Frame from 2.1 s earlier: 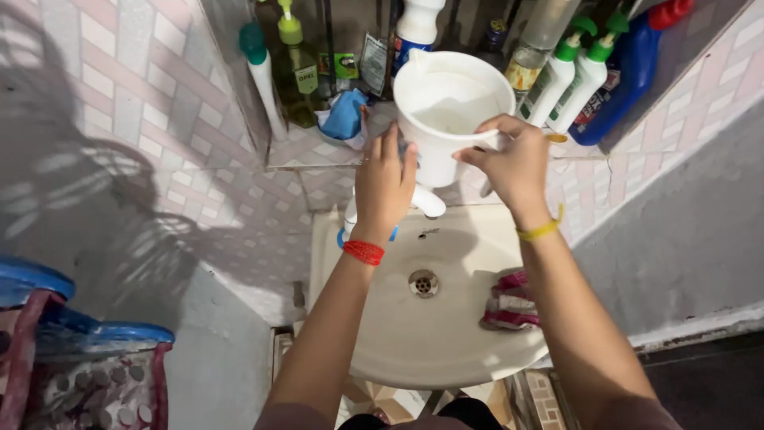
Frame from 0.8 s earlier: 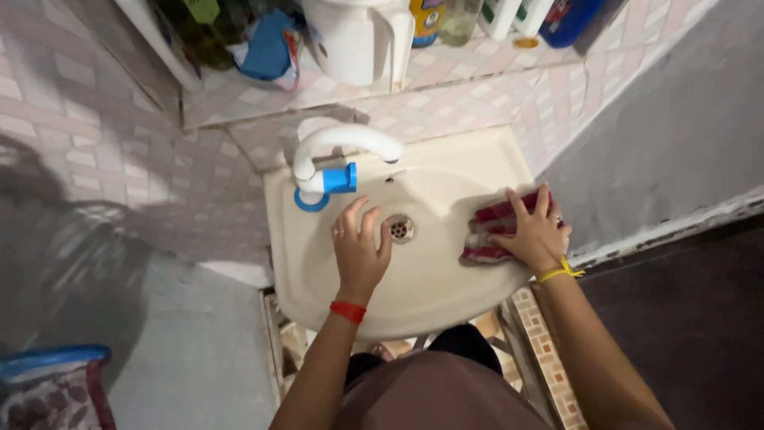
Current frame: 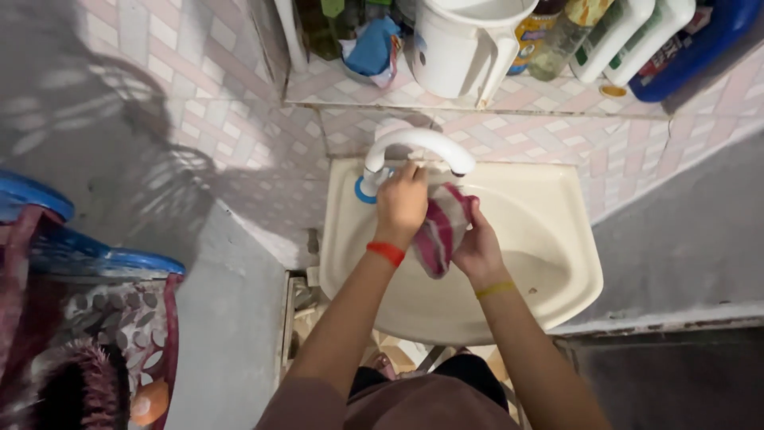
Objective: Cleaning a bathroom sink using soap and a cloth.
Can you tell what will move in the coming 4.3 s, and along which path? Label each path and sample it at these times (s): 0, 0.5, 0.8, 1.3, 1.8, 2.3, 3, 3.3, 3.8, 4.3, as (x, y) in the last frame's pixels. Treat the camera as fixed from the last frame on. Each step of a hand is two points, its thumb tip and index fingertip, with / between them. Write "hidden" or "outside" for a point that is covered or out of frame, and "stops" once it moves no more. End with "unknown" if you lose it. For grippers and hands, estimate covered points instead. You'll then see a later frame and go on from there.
maroon and white striped cloth: (443, 227) (434, 210) (441, 208) (556, 190) (481, 190) (471, 243) (446, 250) (447, 252) (439, 263) (419, 254)
blue soap bar in torn wrapper: (371, 50) (371, 50) (371, 50) (371, 50) (371, 50) (371, 50) (371, 50) (361, 68) (348, 102) (313, 219)
left hand: (417, 183)/(419, 175) (410, 205)/(380, 149) (419, 203)/(368, 135) (405, 198)/(369, 175) (416, 245)/(403, 227) (340, 78)/(333, 83) (342, 83)/(343, 90) (331, 87)/(323, 95) (329, 129)/(331, 129) (289, 249)/(292, 236)
right hand: (475, 199)/(455, 193) (455, 183)/(451, 171) (449, 186)/(447, 163) (537, 192)/(562, 171) (471, 213)/(460, 196) (472, 236)/(457, 217) (453, 243)/(436, 220) (453, 245)/(436, 222) (444, 255)/(429, 232) (429, 243)/(408, 233)

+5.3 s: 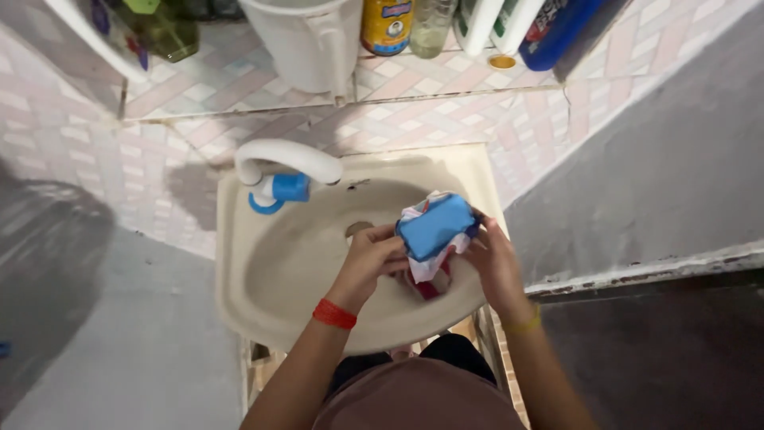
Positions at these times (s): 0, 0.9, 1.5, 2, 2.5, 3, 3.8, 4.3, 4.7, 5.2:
blue soap bar in torn wrapper: (436, 228) (475, 186) (468, 172) (454, 171) (520, 211) (518, 224) (509, 204) (440, 175) (317, 242) (267, 231)
left hand: (400, 238)/(411, 229) (380, 215)/(394, 214) (373, 239)/(382, 235) (346, 246)/(358, 245) (390, 244)/(401, 243) (384, 249)/(395, 249) (378, 254)/(387, 254) (350, 260)/(359, 253) (245, 294)/(245, 282) (205, 302)/(201, 288)
right hand: (490, 222)/(468, 208) (463, 219)/(497, 168) (451, 197)/(489, 151) (433, 194)/(477, 156) (496, 230)/(553, 200) (495, 253)/(548, 214) (490, 229)/(536, 190) (429, 201)/(460, 155) (319, 278)/(326, 216) (277, 270)/(270, 207)

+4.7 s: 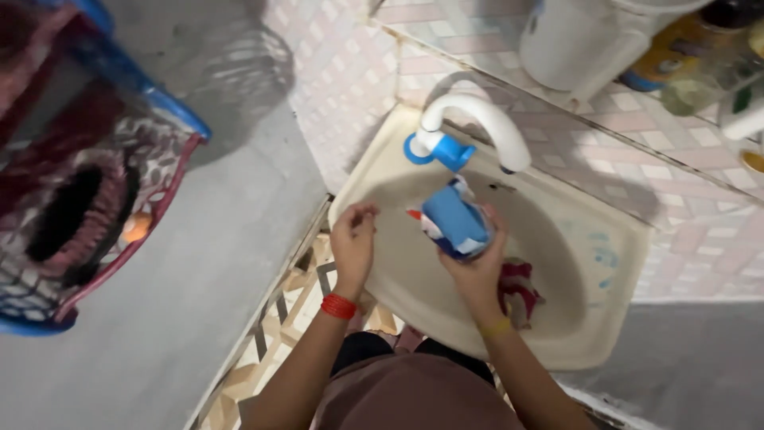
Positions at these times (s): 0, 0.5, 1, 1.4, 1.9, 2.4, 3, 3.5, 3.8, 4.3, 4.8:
white plastic mug: (587, 42) (587, 42) (587, 42) (629, 45) (596, 58) stops
blue soap bar in torn wrapper: (455, 220) (421, 181) (535, 259) (562, 273) (503, 227) (492, 227) (499, 210) (489, 234) (430, 203) (410, 193) (477, 297)
blue tap handle: (452, 152) (452, 152) (452, 152) (452, 152) (452, 152) (461, 154) (455, 165) (466, 160) stops
left hand: (370, 215)/(375, 206) (342, 198)/(347, 185) (575, 45)/outside (598, 67)/(597, 29) (583, 53)/outside (476, 164)/(477, 149) (454, 186)/(439, 123) (453, 159)/(440, 102) (360, 152)/(366, 145) (353, 177)/(364, 173) (382, 250)/(387, 216)
right hand: (438, 249)/(485, 206) (412, 217)/(445, 165) (510, 285)/(568, 252) (532, 300)/(600, 272) (484, 259)/(536, 222) (477, 264)/(521, 223) (487, 248)/(528, 203) (475, 270)/(511, 225) (418, 234)/(457, 199) (396, 222)/(436, 183) (473, 337)/(501, 285)

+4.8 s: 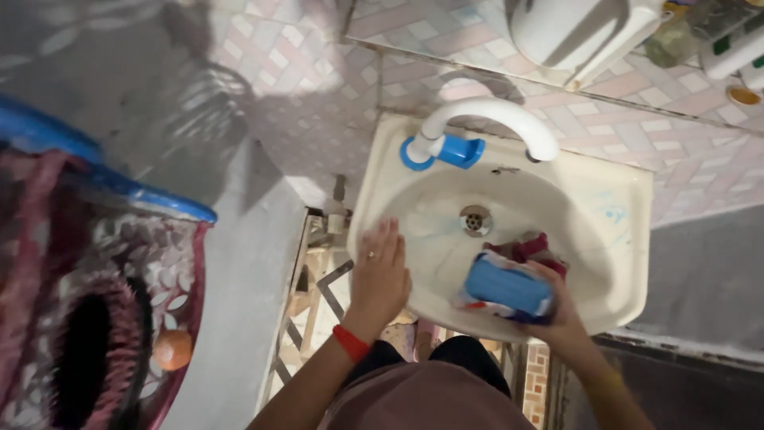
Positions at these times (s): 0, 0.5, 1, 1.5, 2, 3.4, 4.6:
maroon and white striped cloth: (531, 252) (531, 252) (567, 275) (471, 252) (438, 221) (430, 221) (453, 215)
blue soap bar in torn wrapper: (509, 287) (643, 324) (649, 328) (540, 297) (460, 237) (507, 167) (592, 195)
left hand: (404, 270)/(398, 233) (491, 294)/(495, 254) (530, 286)/(545, 269) (447, 237)/(456, 231) (408, 210)/(415, 185) (407, 208)/(409, 186) (426, 207)/(433, 187)
right hand: (516, 327)/(528, 267) (629, 361)/(677, 315) (631, 361)/(688, 322) (539, 334)/(560, 276) (459, 274)/(484, 219) (490, 184)/(538, 155) (571, 208)/(635, 193)

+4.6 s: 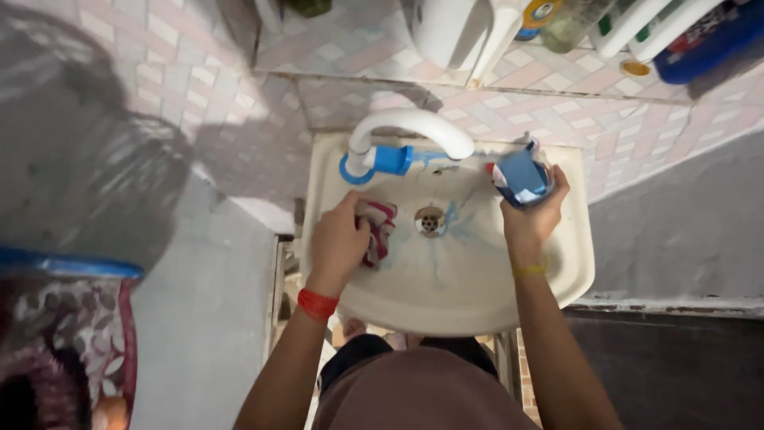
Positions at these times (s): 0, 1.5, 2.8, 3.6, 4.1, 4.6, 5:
maroon and white striped cloth: (375, 229) (302, 218) (300, 238) (452, 271) (486, 284) (375, 261) (314, 276)
blue soap bar in torn wrapper: (522, 176) (343, 195) (364, 226) (609, 310) (582, 329) (472, 312) (389, 292)
left hand: (363, 223)/(367, 201) (271, 207)/(266, 193) (272, 244)/(268, 228) (450, 272)/(457, 246) (485, 277)/(491, 249) (372, 258)/(368, 230) (292, 274)/(272, 258)
right hand: (507, 191)/(558, 166) (342, 224)/(357, 170) (360, 257)/(388, 206) (589, 330)/(652, 310) (565, 357)/(624, 326) (486, 350)/(488, 285) (409, 313)/(389, 263)

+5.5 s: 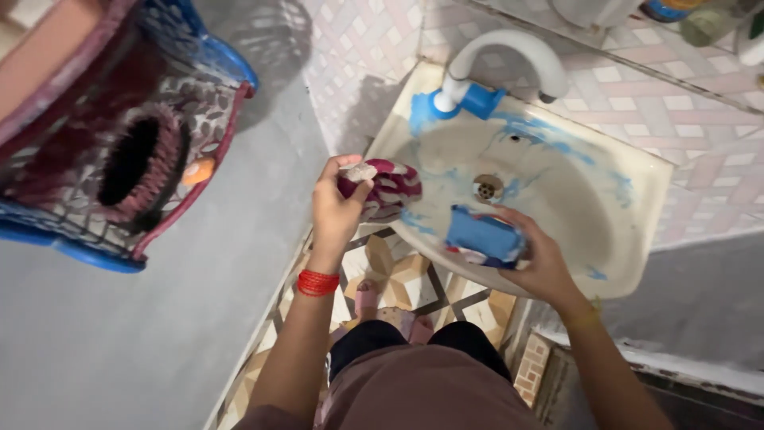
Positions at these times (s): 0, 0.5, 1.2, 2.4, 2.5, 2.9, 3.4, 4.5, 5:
maroon and white striped cloth: (384, 189) (470, 220) (530, 263) (548, 269) (547, 266) (548, 266) (538, 264) (504, 234) (499, 237)
blue soap bar in torn wrapper: (483, 236) (593, 286) (669, 293) (683, 285) (683, 284) (686, 268) (672, 250) (557, 200) (573, 232)
left hand: (371, 178)/(361, 157) (468, 215)/(472, 190) (534, 253)/(540, 228) (552, 257)/(558, 233) (552, 256)/(559, 231) (555, 252)/(559, 228) (539, 250)/(544, 226) (448, 182)/(457, 167) (493, 217)/(505, 213)
right hand: (501, 270)/(502, 211) (597, 323)/(620, 266) (667, 329)/(698, 272) (679, 317)/(716, 269) (682, 315)/(715, 269) (678, 293)/(720, 253) (665, 276)/(700, 232) (551, 239)/(592, 192) (550, 259)/(606, 239)

